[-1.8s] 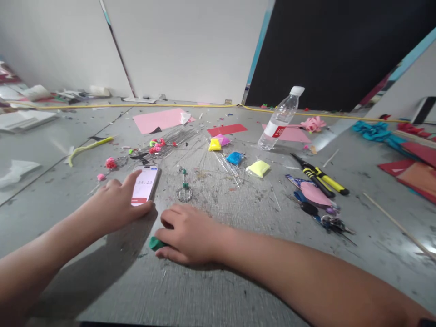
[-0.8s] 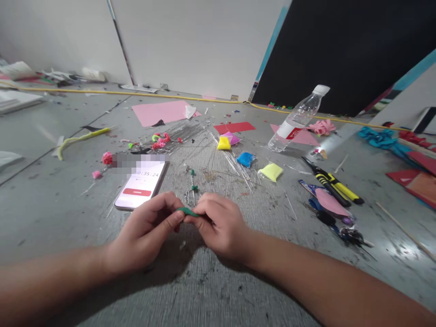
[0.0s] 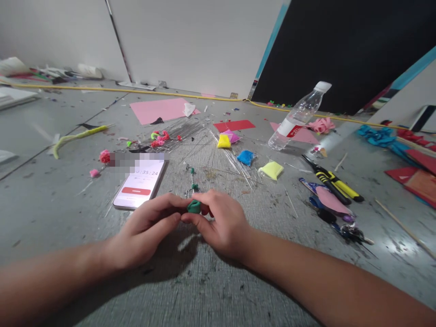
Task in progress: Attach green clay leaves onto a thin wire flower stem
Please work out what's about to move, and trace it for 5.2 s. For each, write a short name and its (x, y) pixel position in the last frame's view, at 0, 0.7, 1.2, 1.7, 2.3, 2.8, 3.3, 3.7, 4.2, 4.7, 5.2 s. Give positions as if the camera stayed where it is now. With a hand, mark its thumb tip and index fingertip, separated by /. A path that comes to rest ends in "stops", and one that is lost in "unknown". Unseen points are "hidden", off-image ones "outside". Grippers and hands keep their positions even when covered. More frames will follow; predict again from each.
green clay lump: (194, 207) (182, 215) (185, 222) (189, 185) (173, 189) (192, 155) (195, 172) stops
bag of pale yellow-green clay: (272, 170) (272, 170) (272, 170) (272, 170) (272, 170) (272, 170) (269, 169) (283, 162) (200, 242) (191, 239) (189, 229)
left hand: (182, 215)/(195, 209) (188, 216)/(178, 214) (187, 225)/(190, 232) (188, 220)/(190, 193) (188, 273)/(196, 281) (191, 270)/(199, 278) (191, 266)/(197, 274) (192, 250)/(197, 254) (194, 233)/(176, 246) (196, 242)/(200, 221) (193, 231)/(197, 225)
right hand: (190, 214)/(190, 202) (190, 230)/(176, 208) (188, 230)/(175, 211) (201, 176)/(198, 177) (179, 184)/(180, 173) (189, 163)/(191, 154) (262, 174)/(262, 166) (290, 159)/(284, 162) (212, 225)/(212, 238) (202, 235)/(208, 237) (206, 238)/(210, 248)

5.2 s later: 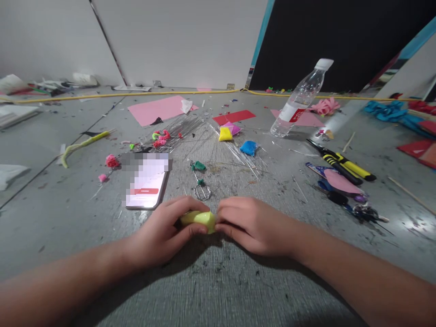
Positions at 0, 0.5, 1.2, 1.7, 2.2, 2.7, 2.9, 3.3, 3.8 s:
bag of pale yellow-green clay: (200, 221) (200, 218) (199, 213) (204, 212) (202, 219) (206, 228) (211, 227) (205, 224) (200, 228)
left hand: (204, 224)/(207, 218) (201, 225)/(192, 229) (204, 223)/(193, 243) (202, 233)/(192, 250) (204, 236)/(196, 263) (211, 246)/(189, 274) (207, 236)/(185, 268) (209, 245)/(194, 242) (204, 239)/(207, 229)
right hand: (216, 229)/(221, 237) (212, 238)/(226, 243) (206, 232)/(218, 242) (208, 240)/(214, 252) (212, 241)/(224, 254) (213, 253)/(229, 265) (222, 228)/(236, 243) (221, 233)/(229, 246) (218, 224)/(216, 224)

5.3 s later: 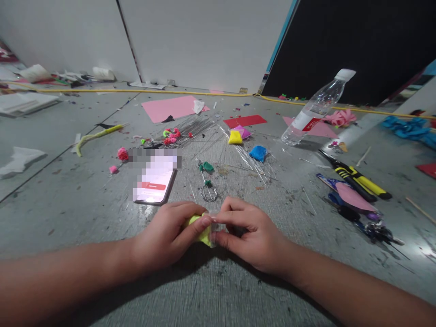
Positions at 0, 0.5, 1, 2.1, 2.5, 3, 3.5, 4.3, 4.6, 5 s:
bag of pale yellow-green clay: (202, 230) (203, 227) (205, 236) (203, 228) (203, 227) (203, 226) (203, 226) (203, 219) stops
small yellow-green clay piece: hidden hidden hidden (224, 220) (225, 221) (225, 222) (226, 223) (243, 203) (245, 198) hidden
left hand: (210, 217)/(205, 230) (208, 214)/(205, 226) (226, 272)/(211, 236) (220, 243)/(203, 234) (222, 241)/(208, 234) (220, 236)/(205, 234) (219, 241)/(207, 229) (217, 230)/(205, 221) (216, 229)/(207, 218) (217, 232)/(207, 222)
right hand: (210, 237)/(202, 230) (211, 235)/(207, 231) (211, 242)/(216, 244) (216, 229)/(209, 225) (215, 228)/(217, 235) (219, 225)/(215, 230) (217, 228)/(220, 234) (236, 193)/(241, 204) (229, 194)/(227, 195) (225, 215)/(222, 219)

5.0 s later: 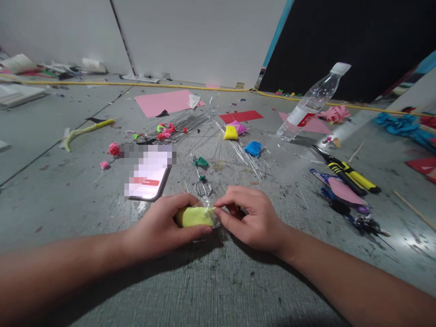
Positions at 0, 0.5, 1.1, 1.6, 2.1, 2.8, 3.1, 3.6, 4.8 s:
bag of pale yellow-green clay: (198, 216) (196, 215) (196, 216) (192, 212) (194, 212) (201, 207) (200, 212) (204, 224) (202, 231)
left hand: (210, 227)/(200, 217) (208, 224)/(200, 215) (208, 224)/(199, 215) (204, 220)/(201, 206) (206, 221)/(202, 206) (203, 217)/(196, 206) (202, 221)/(208, 204) (206, 216)/(207, 215) (204, 212)/(200, 216)
right hand: (218, 210)/(215, 214) (216, 212)/(210, 213) (212, 216)/(206, 219) (211, 226)/(201, 221) (211, 229)/(199, 220) (217, 216)/(212, 213) (215, 221)/(209, 207) (218, 208)/(218, 218) (212, 214)/(218, 222)

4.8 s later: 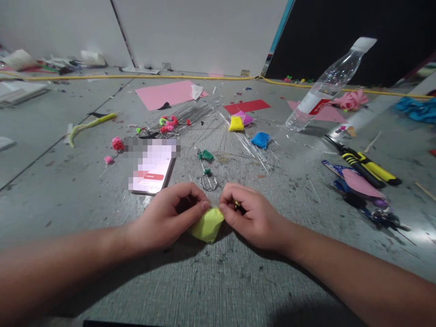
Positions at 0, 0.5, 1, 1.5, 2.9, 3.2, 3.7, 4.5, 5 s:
bag of pale yellow-green clay: (207, 224) (206, 239) (205, 231) (204, 232) (244, 152) stops
bag of blue clay: (260, 140) (260, 140) (260, 140) (260, 140) (260, 140) (260, 140) (258, 138) (185, 210) (199, 210)
small yellow-green clay piece: (237, 205) hidden hidden hidden (273, 150) (285, 139) (271, 157) (231, 207) (233, 208)
left hand: (210, 205)/(205, 210) (212, 215)/(208, 223) (209, 210)/(203, 217) (209, 212)/(204, 219) (206, 204)/(204, 205) (204, 207)/(202, 207) (204, 212)/(202, 214) (206, 206)/(203, 195) (207, 209)/(211, 199)
right hand: (218, 208)/(225, 215) (216, 222)/(223, 228) (219, 218)/(227, 224) (219, 221)/(228, 228) (259, 144)/(256, 144) (273, 128)/(268, 134) (253, 138)/(264, 136) (210, 203)/(212, 210) (224, 208)/(231, 216)

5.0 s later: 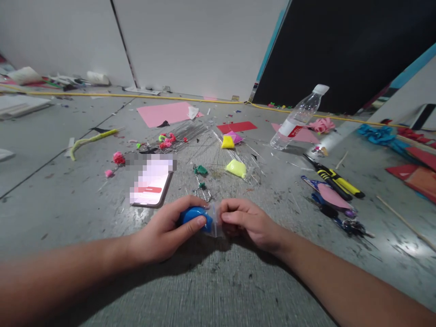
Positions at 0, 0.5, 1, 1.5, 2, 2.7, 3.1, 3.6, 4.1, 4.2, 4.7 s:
bag of blue clay: (198, 219) (198, 223) (211, 224) (211, 222) (214, 223) (199, 226) (198, 223) (196, 223) (196, 226) (197, 227) (199, 223)
small yellow-green clay piece: (227, 219) (229, 220) (235, 234) (230, 245) (232, 233) (235, 218) (236, 219) (236, 224) (234, 226) (235, 223) (241, 211)
left hand: (204, 220)/(207, 211) (205, 225)/(210, 217) (209, 228)/(198, 228) (209, 240)/(195, 259) (206, 234)/(187, 250) (204, 241)/(209, 220) (210, 234)/(212, 216) (210, 233)/(211, 207) (208, 237)/(214, 210) (208, 240)/(217, 214) (206, 235)/(214, 216)
right hand: (219, 218)/(225, 226) (212, 232)/(216, 231) (216, 238)/(224, 250) (208, 252)/(220, 260) (222, 232)/(231, 246) (220, 221)/(226, 226) (212, 224)/(206, 221) (212, 232)/(216, 235) (208, 231)/(215, 235) (208, 231)/(215, 239) (222, 210)/(223, 216)

